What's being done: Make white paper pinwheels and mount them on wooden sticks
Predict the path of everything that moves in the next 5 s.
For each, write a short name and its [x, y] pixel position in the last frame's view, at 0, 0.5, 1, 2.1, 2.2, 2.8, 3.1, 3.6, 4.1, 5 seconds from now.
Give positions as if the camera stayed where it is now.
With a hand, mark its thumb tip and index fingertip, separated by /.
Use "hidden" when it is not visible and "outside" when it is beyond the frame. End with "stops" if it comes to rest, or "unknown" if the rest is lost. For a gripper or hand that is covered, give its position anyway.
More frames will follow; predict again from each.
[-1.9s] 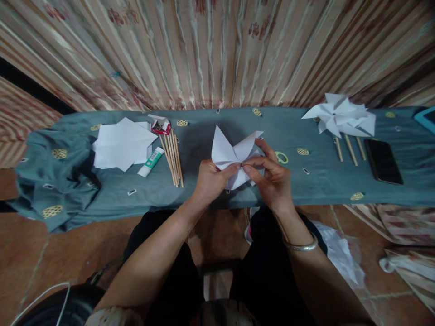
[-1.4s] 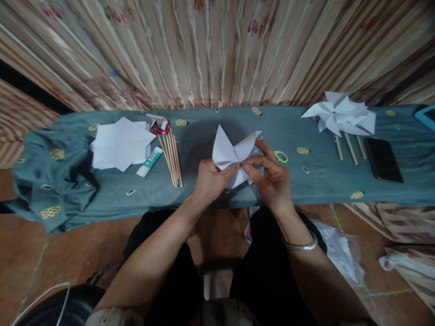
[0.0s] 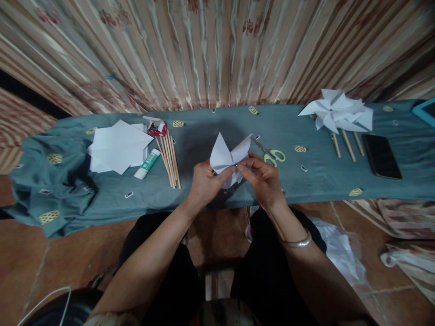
white paper pinwheel: [231, 161] [230, 163] [231, 163] [236, 161] [236, 161] [240, 164] [241, 165] [240, 168] stops
left hand: [235, 168]/[234, 167] [235, 170]/[233, 168] [236, 170]/[233, 167] [235, 167]/[233, 165] [235, 167]/[233, 164] [236, 165]/[237, 166] [235, 165]/[238, 163] [227, 167]/[238, 164] [223, 170]/[238, 163] [222, 172]/[238, 164]
right hand: [236, 166]/[237, 168] [236, 168]/[237, 167] [234, 168]/[247, 150] [235, 165]/[247, 147] [235, 165]/[247, 148] [236, 163]/[248, 145] [235, 163]/[247, 146] [236, 165]/[245, 148] [236, 167]/[242, 152] [235, 169]/[240, 157]

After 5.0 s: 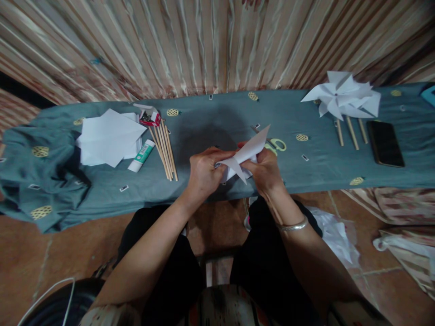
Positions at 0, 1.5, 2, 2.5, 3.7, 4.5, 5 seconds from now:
white paper pinwheel: [239, 158] [240, 158] [235, 156] [234, 154] [227, 160] [243, 159] [251, 160]
wooden stick: hidden hidden hidden hidden hidden [196, 179] [212, 159]
left hand: [220, 162]/[236, 154] [225, 161]/[237, 156] [231, 157]/[231, 153] [233, 157]/[229, 158] [232, 165]/[227, 158] [171, 151]/[172, 143] [215, 162]/[218, 161]
right hand: [233, 159]/[238, 147] [234, 158]/[240, 146] [233, 155]/[240, 148] [232, 156]/[241, 149] [228, 164]/[235, 157] [246, 160]/[253, 157] [255, 164]/[260, 157]

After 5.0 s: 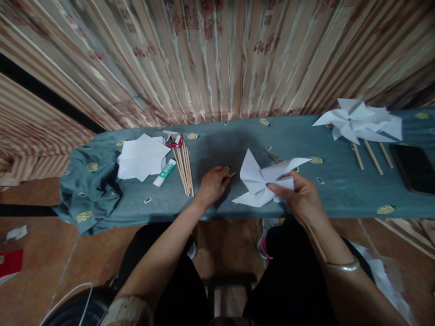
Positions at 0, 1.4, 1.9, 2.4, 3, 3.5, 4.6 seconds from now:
white paper pinwheel: [264, 182] [255, 238] [256, 237] [256, 237] [261, 252] [262, 251] [262, 246]
wooden stick: [227, 178] [232, 210] [239, 215] [245, 216] [244, 217] [246, 215] [247, 213]
left hand: [229, 181]/[232, 180] [245, 207]/[243, 203] [248, 216]/[244, 211] [248, 214]/[246, 209] [250, 216]/[246, 214] [250, 216]/[248, 213] [247, 214]/[247, 211]
right hand: [268, 186]/[273, 179] [257, 228]/[255, 221] unknown

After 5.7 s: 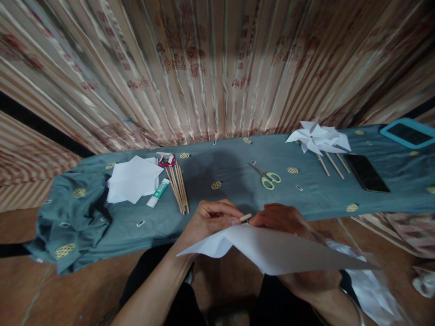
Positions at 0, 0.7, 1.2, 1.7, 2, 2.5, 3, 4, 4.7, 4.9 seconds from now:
white paper pinwheel: [257, 246] [238, 204] [233, 209] [233, 225] [239, 229] [250, 238] [250, 238] [249, 234] stops
wooden stick: [243, 219] [214, 243] [214, 249] [212, 228] [214, 230] [238, 211] [240, 212] [240, 212] stops
left hand: [244, 222]/[243, 219] [242, 214]/[238, 209] [238, 218]/[235, 214] [225, 206]/[223, 198] [229, 204]/[228, 195] [242, 215]/[239, 209] [243, 218]/[241, 212] [243, 220]/[241, 212] [243, 213]/[240, 210] [242, 213]/[239, 210]
right hand: [255, 242]/[254, 225] [240, 204]/[244, 200] [234, 211]/[237, 204] [242, 222]/[239, 220] [242, 221]/[234, 219] [248, 234]/[249, 220] [248, 231]/[249, 219] [247, 228]/[247, 217] [250, 229]/[249, 219] [251, 225]/[248, 218]

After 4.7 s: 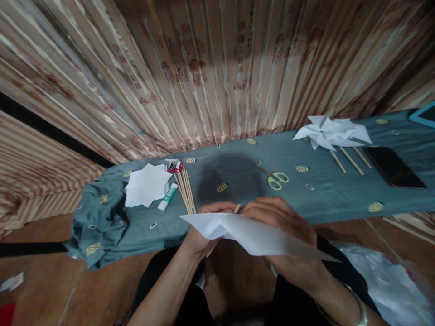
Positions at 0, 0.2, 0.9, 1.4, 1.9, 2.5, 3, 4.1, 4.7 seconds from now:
white paper pinwheel: [248, 233] [248, 232] [246, 235] [246, 234] [237, 207] [233, 212] [232, 211] [233, 210] [233, 207]
wooden stick: [237, 210] [236, 210] [236, 212] [237, 212] [216, 248] [215, 250] hidden hidden hidden
right hand: [247, 229]/[243, 219] [248, 225]/[242, 218] [245, 230]/[239, 218] [244, 227]/[239, 218] [240, 209]/[241, 208] [233, 214]/[237, 210] [233, 211]/[234, 210] [233, 209]/[235, 211] [232, 206]/[234, 207]

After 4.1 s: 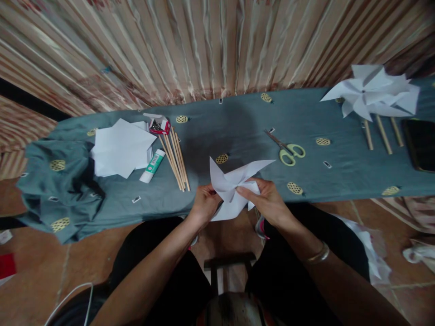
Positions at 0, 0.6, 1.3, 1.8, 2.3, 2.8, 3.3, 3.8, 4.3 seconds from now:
white paper pinwheel: [235, 188] [235, 185] [238, 187] [245, 188] [228, 196] [227, 189] stops
wooden stick: hidden hidden hidden hidden [219, 242] [223, 233] [224, 234] [223, 230] [224, 228]
left hand: [237, 191]/[234, 188] [236, 188]/[234, 182] [241, 190]/[238, 183] [236, 205]/[237, 201] [225, 228]/[231, 226] [228, 219]/[234, 217] [228, 218]/[234, 217] [227, 216]/[233, 216] [228, 214]/[233, 215]
right hand: [236, 189]/[237, 189] [235, 185]/[235, 184] [238, 186]/[240, 185] [246, 191]/[247, 187] [224, 198]/[231, 193] [230, 188]/[235, 184] stops

